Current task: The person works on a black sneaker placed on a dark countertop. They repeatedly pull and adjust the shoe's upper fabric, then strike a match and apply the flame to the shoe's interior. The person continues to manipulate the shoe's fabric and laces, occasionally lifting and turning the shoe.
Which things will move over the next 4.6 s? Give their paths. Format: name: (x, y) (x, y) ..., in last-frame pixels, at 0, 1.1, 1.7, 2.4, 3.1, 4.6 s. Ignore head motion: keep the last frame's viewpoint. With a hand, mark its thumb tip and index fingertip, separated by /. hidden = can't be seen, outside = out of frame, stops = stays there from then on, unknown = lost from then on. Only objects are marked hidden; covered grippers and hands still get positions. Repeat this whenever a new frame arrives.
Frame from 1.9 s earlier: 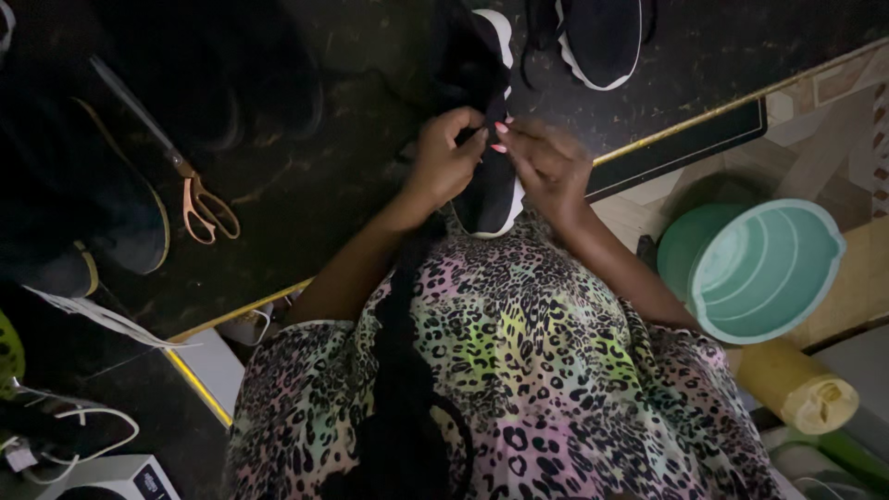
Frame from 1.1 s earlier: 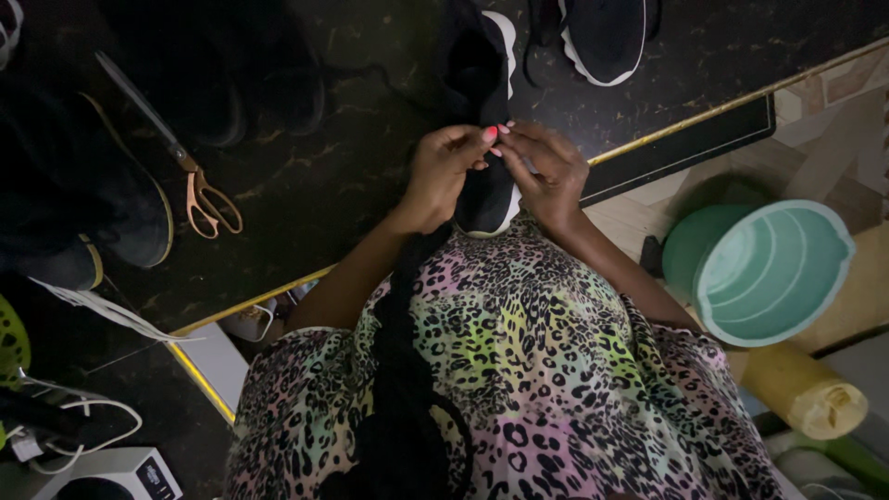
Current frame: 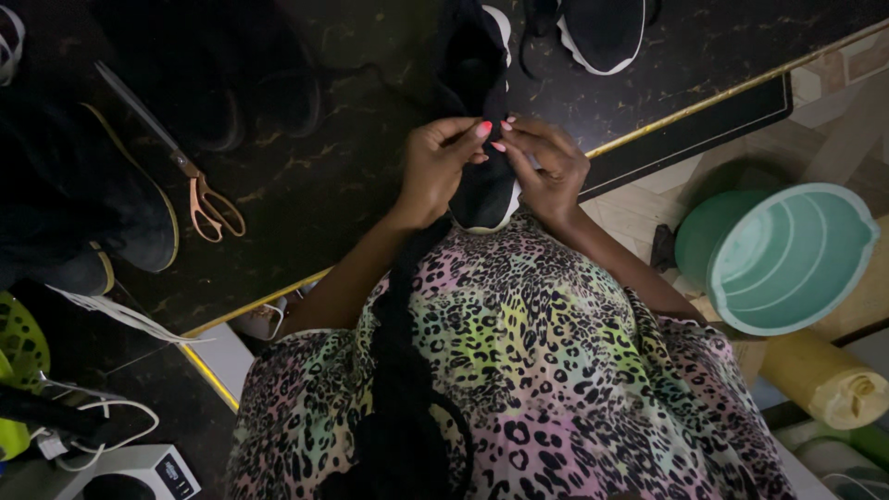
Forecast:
black sneaker with white sole: (479, 114) (483, 57) (492, 62) (499, 73) (498, 79) (476, 77)
black shoelace: (495, 133) (508, 82) (525, 88) (527, 91) (519, 103) (505, 97)
left hand: (484, 128)/(491, 126) (499, 80)/(497, 71) (509, 87)/(505, 79) (511, 97)/(510, 84) (499, 112)/(506, 98) (494, 94)/(486, 93)
right hand: (502, 144)/(506, 132) (516, 88)/(532, 82) (539, 73)/(542, 87) (543, 82)/(552, 106) (527, 92)/(544, 103) (516, 96)/(511, 97)

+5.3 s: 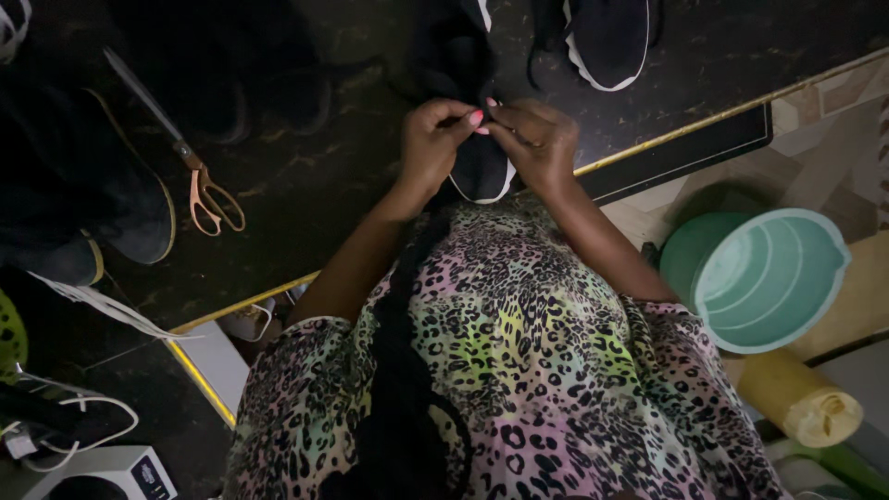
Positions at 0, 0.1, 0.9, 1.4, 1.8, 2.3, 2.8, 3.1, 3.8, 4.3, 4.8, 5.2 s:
black shoelace: (485, 118) (484, 118) (476, 119) (478, 127) (480, 127) (481, 128) (487, 120) (490, 112) (485, 107) (487, 104) (488, 98) (492, 95)
left hand: (478, 116)/(479, 115) (477, 115)/(480, 116) (468, 114)/(469, 125) (471, 121)/(474, 122) (475, 120)/(475, 121) (478, 117)/(480, 115) (482, 110)/(473, 114) (485, 98)/(474, 106) (481, 97)/(487, 107) (482, 91)/(480, 97) (481, 89)/(483, 88) (484, 93)/(481, 84)
right hand: (488, 123)/(494, 106) (486, 123)/(493, 106) (474, 133)/(481, 123) (477, 134)/(485, 119) (479, 135)/(487, 120) (480, 134)/(489, 121) (492, 132)/(497, 122) (494, 123)/(495, 110) (486, 117)/(492, 107) (491, 114)/(498, 104) (492, 109)/(498, 93) (497, 102)/(500, 86)

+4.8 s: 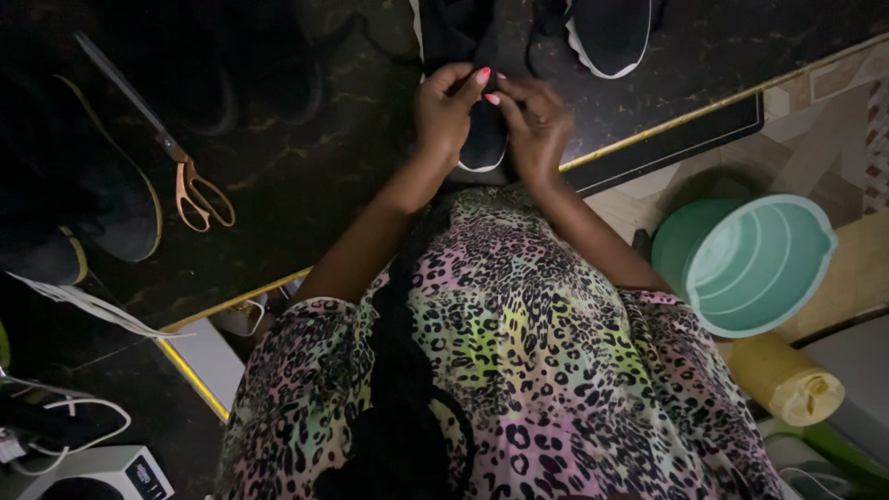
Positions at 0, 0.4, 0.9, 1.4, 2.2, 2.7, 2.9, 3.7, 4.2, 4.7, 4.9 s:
black sneaker with white sole: (465, 62) (466, 62) (464, 61) (459, 57) (458, 57) (416, 64) stops
black shoelace: (490, 85) (494, 82) (488, 82) (486, 79) (485, 79) (471, 97) (500, 101) (588, 131) (580, 117) (597, 154) (597, 148)
left hand: (482, 75)/(483, 74) (484, 79)/(480, 70) (482, 78)/(477, 67) (480, 74)/(479, 60) (479, 79)/(474, 63) (447, 103)/(445, 75) (482, 116)/(462, 59) (560, 148)/(566, 130) (546, 151)/(548, 132) (566, 176)/(587, 157) (567, 162)/(588, 147)
right hand: (495, 97)/(502, 80) (500, 90)/(505, 72) (497, 85)/(501, 80) (497, 83)/(495, 74) (495, 76)/(502, 75) (488, 94)/(518, 62) (521, 98)/(514, 68) (641, 121)/(627, 119) (621, 84)/(624, 101) (648, 147)/(621, 132) (612, 131)/(608, 141)

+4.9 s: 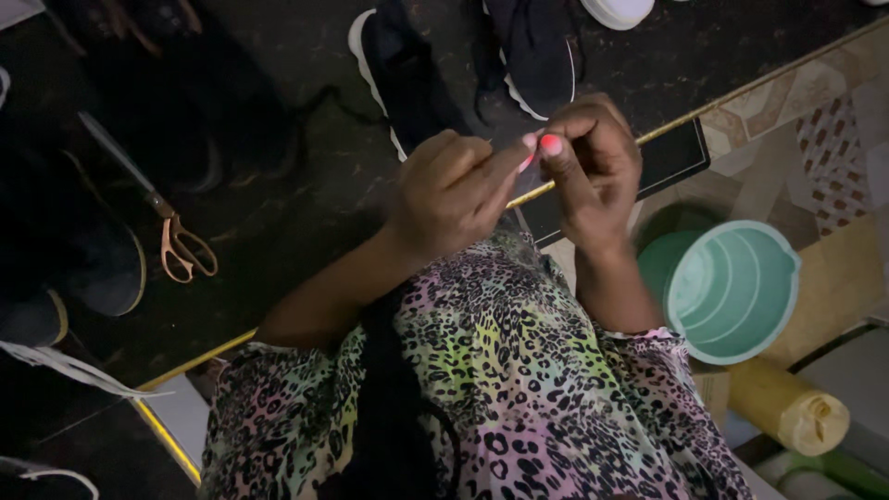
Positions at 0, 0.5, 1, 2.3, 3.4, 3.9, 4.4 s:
black shoelace: (538, 147) (514, 145) (527, 149) (308, 244) hidden hidden hidden
left hand: (516, 159)/(527, 140) (499, 154)/(499, 137) (512, 163)/(513, 144) (324, 226)/(316, 214) unknown
right hand: (548, 135)/(548, 145) (594, 123)/(594, 117) (553, 136)/(551, 127) (340, 206)/(336, 196) (396, 6)/outside outside outside/(861, 1)

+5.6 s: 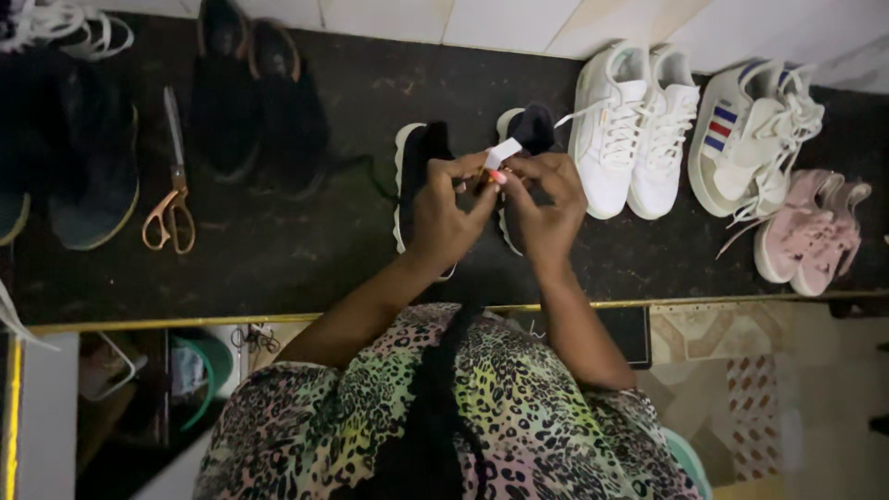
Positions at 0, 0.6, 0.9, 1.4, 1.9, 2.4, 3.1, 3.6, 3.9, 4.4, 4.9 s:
black shoelace: (469, 187) (470, 216) hidden hidden hidden (498, 167) (503, 172) (504, 171) (506, 172) (494, 170) (496, 169)
small yellow matchbox: (501, 154) (483, 183) (461, 162) (473, 158) (433, 62) stops
wooden matchstick: hidden (524, 163) (491, 187) (538, 130) (566, 138) (554, 162) (533, 179) (530, 180) (529, 181) stops
left hand: (499, 182)/(466, 159) (470, 168)/(455, 154) (435, 125)/(437, 132) (454, 116)/(445, 117) (465, 105)/(464, 106) (493, 165)/(490, 157) (493, 176)/(489, 173) (495, 177)/(490, 175) (496, 179)/(490, 177) (487, 172)/(488, 193) (490, 174)/(490, 195)
right hand: (502, 175)/(514, 165) (539, 155)/(541, 156) (501, 182)/(509, 169) (544, 137)/(547, 132) (577, 144)/(612, 125) (566, 172)/(613, 157) (547, 191)/(604, 189) (543, 192)/(599, 192) stops

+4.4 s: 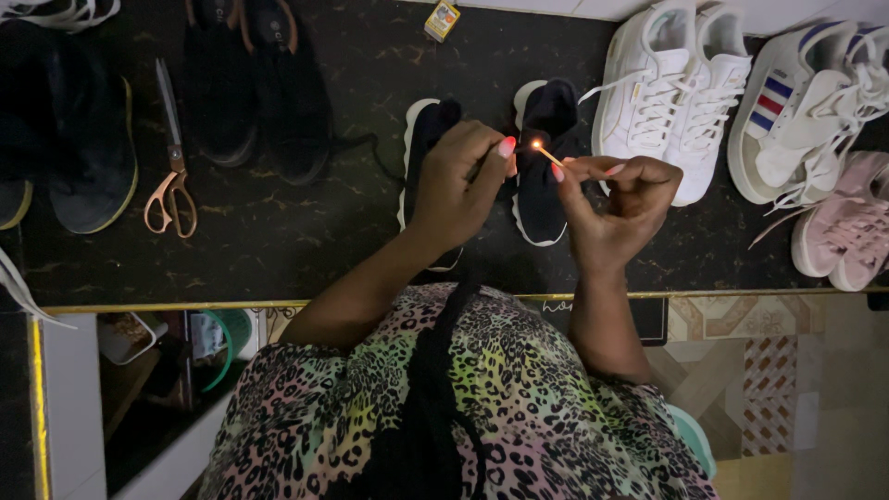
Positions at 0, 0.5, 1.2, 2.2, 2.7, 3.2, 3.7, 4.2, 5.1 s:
black shoelace: (515, 140) (516, 139) (523, 146) (523, 154) (522, 156) (512, 155) (520, 161) (551, 181) (534, 184)
wooden matchstick: (547, 154) (546, 158) (546, 159) (549, 161) (546, 163) (532, 122) (517, 80) stops
left hand: (508, 143)/(507, 166) (511, 145)/(508, 168) (518, 155)/(509, 161) (513, 165)/(505, 163) (515, 165)/(502, 163) (504, 161)/(492, 163) (515, 175)/(512, 178) (540, 190)/(537, 188) (524, 195)/(516, 194)
right hand: (563, 166)/(623, 168) (561, 168)/(622, 170) (563, 169)/(622, 172) (566, 171)/(622, 177) (562, 173)/(618, 179) (566, 106)/(568, 79) (535, 163)/(533, 160) (564, 183)/(556, 173) (545, 176)/(545, 180)

